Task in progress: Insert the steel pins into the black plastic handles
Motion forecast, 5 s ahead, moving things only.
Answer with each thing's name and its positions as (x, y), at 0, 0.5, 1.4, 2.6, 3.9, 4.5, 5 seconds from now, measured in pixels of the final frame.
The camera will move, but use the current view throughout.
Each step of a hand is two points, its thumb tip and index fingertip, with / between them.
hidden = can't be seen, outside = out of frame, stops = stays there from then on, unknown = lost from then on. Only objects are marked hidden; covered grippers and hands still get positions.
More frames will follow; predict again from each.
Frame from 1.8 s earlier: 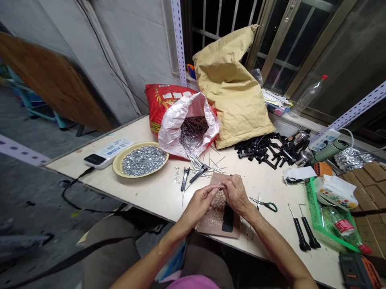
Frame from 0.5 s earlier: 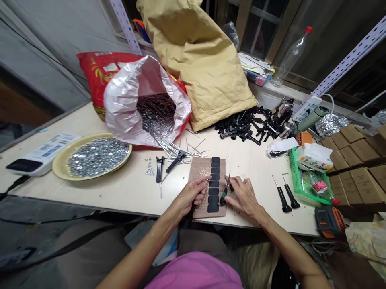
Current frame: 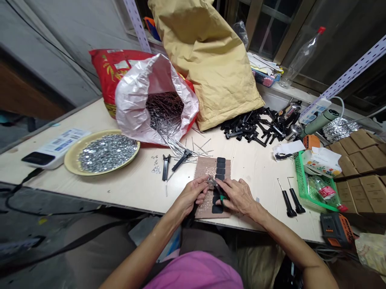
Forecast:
green-handled scissors: (218, 190) (217, 188) (250, 185) stops
left hand: (214, 181)/(212, 179) (214, 183)/(208, 187) (211, 183)/(208, 184) (206, 182)/(211, 179) (209, 186)/(212, 182) (211, 187)/(214, 185) (214, 186)/(213, 187)
right hand: (217, 201)/(215, 179) (217, 200)/(215, 182) (256, 193)/(250, 179) (209, 175)/(211, 174) (212, 179)/(209, 180) (214, 179)/(212, 182) (215, 179)/(213, 182)

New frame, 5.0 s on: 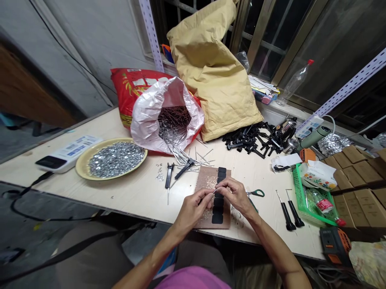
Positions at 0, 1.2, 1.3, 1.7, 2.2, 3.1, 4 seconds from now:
black plastic handle with steel pin: hidden (190, 224) (191, 224) (189, 228) hidden hidden (141, 224)
left hand: (216, 193)/(215, 195) (217, 197)/(215, 203) (217, 197)/(215, 202) (218, 195)/(220, 198) (216, 193)/(218, 195) (211, 194)/(213, 198) (155, 188)/(167, 192)
right hand: (217, 187)/(215, 191) (219, 195)/(216, 200) (219, 195)/(216, 199) (219, 187)/(213, 193) (219, 189)/(213, 190) (213, 189)/(212, 194) (180, 185)/(182, 190)

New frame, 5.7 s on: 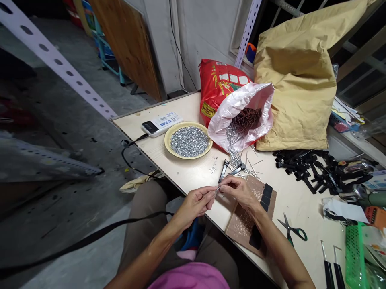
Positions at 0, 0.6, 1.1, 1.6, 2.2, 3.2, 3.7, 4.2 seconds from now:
black plastic handle with steel pin: (198, 218) hidden hidden hidden (264, 226) (267, 221) (268, 220) hidden
left hand: (218, 192)/(221, 192) (221, 195)/(224, 196) (227, 202)/(226, 206) (236, 204)/(231, 211) (266, 205)/(263, 202) (246, 213)/(252, 202) (247, 213)/(252, 202) (245, 217)/(251, 207)
right hand: (219, 188)/(218, 189) (225, 192)/(220, 193) (225, 196)/(231, 203) (235, 197)/(235, 205) (268, 211)/(261, 212) (270, 217)/(261, 220) (272, 223)/(266, 225) unknown

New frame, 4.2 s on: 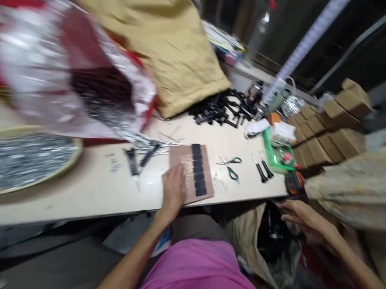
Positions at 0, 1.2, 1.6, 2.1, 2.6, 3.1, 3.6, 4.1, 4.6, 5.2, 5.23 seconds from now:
black plastic handle with steel pin: (148, 155) (161, 151) (116, 182) (104, 210) (100, 215) (101, 209) (114, 211) (107, 215) (103, 214) (110, 212) (111, 212)
left hand: (182, 175)/(186, 164) (133, 163)/(146, 162) (71, 171)/(96, 170) (85, 171)/(103, 171) (82, 172)/(105, 167) (94, 166)/(117, 164) (106, 168)/(126, 163) (114, 170)/(138, 168) (116, 172)/(135, 178) (129, 165)/(149, 167) (130, 165)/(149, 167)

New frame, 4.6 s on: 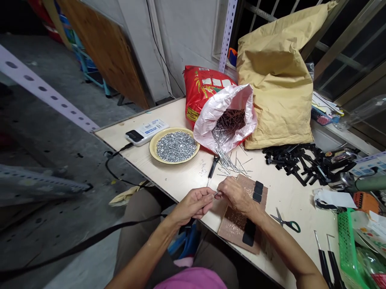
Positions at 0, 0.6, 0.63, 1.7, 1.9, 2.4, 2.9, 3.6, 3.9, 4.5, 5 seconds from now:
left hand: (216, 195)/(215, 200) (222, 192)/(224, 195) (222, 192)/(224, 195) (226, 199)/(227, 202) (224, 200)/(229, 200) (223, 195)/(229, 193) (226, 193)/(230, 193) (226, 192)/(230, 191) (225, 193)/(230, 191) (230, 197)/(230, 201) (232, 201)/(232, 205)
right hand: (219, 192)/(217, 197) (227, 188)/(220, 191) (228, 188)/(220, 190) (229, 195)/(227, 200) (229, 195)/(229, 202) (229, 191)/(225, 191) (232, 186)/(225, 189) (232, 186)/(224, 186) (232, 188)/(224, 186) (233, 194)/(226, 196) (230, 196)/(233, 202)

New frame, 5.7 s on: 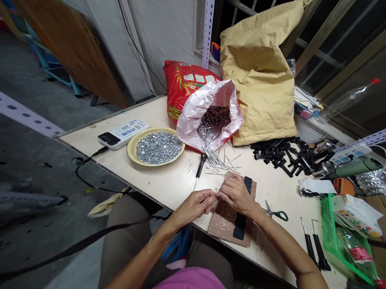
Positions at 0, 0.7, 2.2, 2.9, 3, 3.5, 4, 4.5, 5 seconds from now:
black plastic handle with steel pin: hidden (239, 218) (243, 210) (254, 238) (274, 254) hidden hidden hidden hidden
black plastic handle with steel pin: (200, 167) (200, 167) (200, 167) (200, 167) (200, 167) (200, 167) (204, 160) (227, 174) (216, 185)
left hand: (220, 198)/(217, 204) (237, 195)/(237, 193) (224, 205)/(232, 192) (224, 205)/(231, 194) (224, 205)/(230, 194) (222, 204)/(230, 195) (181, 180)/(187, 177) (191, 171)/(196, 174) (195, 173)/(197, 176)
right hand: (216, 192)/(219, 197) (237, 200)/(231, 203) (245, 215)/(241, 213) (258, 239)/(256, 242) (273, 258)/(274, 266) (253, 217)/(246, 217) (198, 178)/(198, 179) (224, 174)/(220, 168) (211, 184)/(204, 180)

